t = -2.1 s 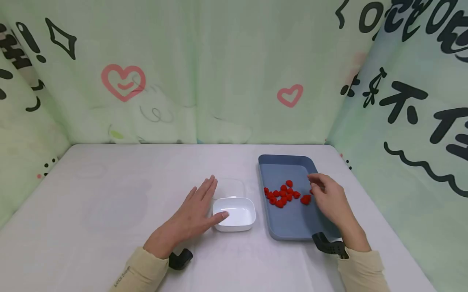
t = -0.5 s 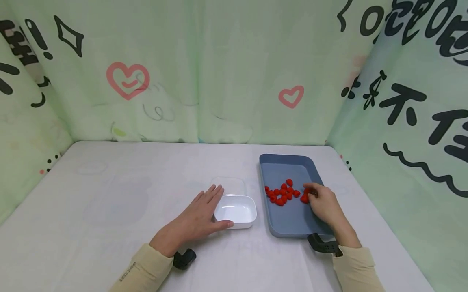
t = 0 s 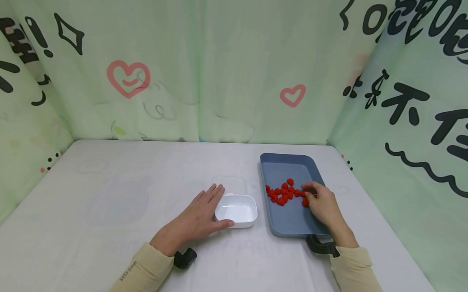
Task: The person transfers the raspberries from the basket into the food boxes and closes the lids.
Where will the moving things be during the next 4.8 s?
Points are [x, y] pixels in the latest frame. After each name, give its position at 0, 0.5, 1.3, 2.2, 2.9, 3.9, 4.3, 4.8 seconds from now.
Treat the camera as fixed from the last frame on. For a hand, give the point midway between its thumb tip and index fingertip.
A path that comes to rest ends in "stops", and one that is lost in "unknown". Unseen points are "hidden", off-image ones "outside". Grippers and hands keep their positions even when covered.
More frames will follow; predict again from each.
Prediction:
red raspberry: [303, 194] [302, 194] [304, 188] [300, 183] [289, 183] [269, 189] [260, 194] [249, 201]
right hand: [309, 188] [309, 188] [310, 183] [306, 180] [296, 179] [275, 186] [267, 191] [256, 199]

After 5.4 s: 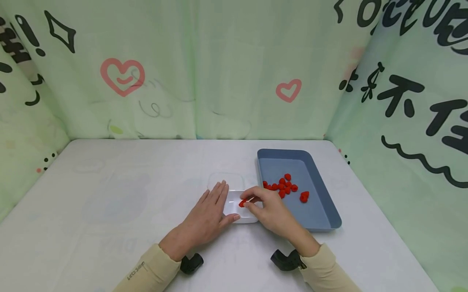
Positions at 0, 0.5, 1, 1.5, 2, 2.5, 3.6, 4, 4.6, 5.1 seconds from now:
red raspberry: [242, 204] [252, 213] stops
right hand: [249, 200] [252, 196] [260, 190] [275, 182] [290, 178] [302, 178] [309, 185] [307, 186] stops

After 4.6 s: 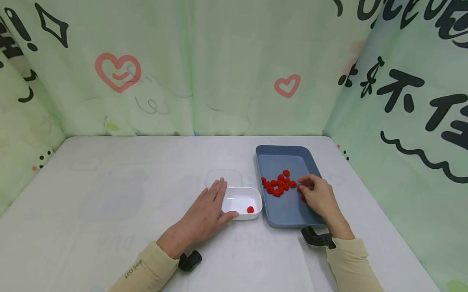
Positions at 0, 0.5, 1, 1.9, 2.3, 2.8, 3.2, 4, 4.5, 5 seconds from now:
red raspberry: [301, 188] [301, 185] [299, 181] [286, 176] [278, 180] [269, 184] [263, 185] [248, 196] [233, 210] [233, 210]
right hand: [304, 182] [305, 179] [304, 177] [291, 174] [284, 176] [276, 178] [268, 183] [254, 193] [254, 194] [262, 187]

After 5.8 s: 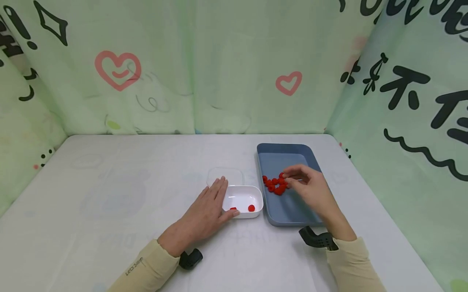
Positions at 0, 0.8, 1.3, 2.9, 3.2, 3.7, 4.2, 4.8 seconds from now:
red raspberry: [306, 197] [306, 197] [306, 197] [293, 179] [283, 178] [269, 184] [256, 193] [252, 203]
right hand: [289, 175] [308, 179] [309, 188] [297, 178] [290, 178] [276, 182] [262, 190] [263, 188]

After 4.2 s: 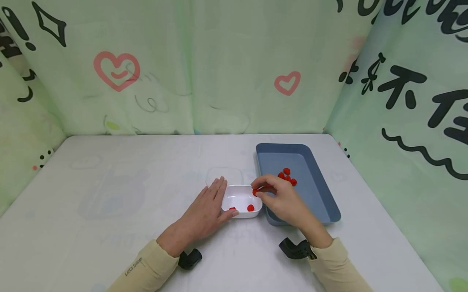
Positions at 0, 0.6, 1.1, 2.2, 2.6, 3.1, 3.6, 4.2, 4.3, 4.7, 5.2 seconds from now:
red raspberry: [255, 192] [250, 202] stops
right hand: [261, 189] [261, 187] [274, 179] [296, 174] [298, 175] [298, 177] [297, 179] stops

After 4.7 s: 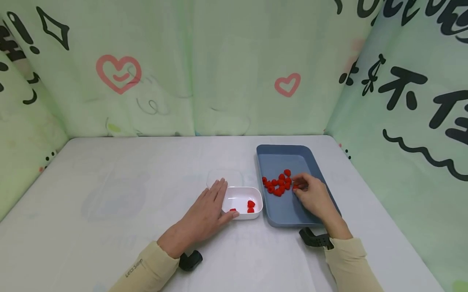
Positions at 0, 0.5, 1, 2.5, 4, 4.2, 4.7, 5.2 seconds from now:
red raspberry: [295, 187] [296, 187] [296, 187] [271, 183] [240, 211] stops
right hand: [299, 183] [299, 184] [299, 181] [276, 181] [256, 192] [261, 188] [279, 178] [290, 174]

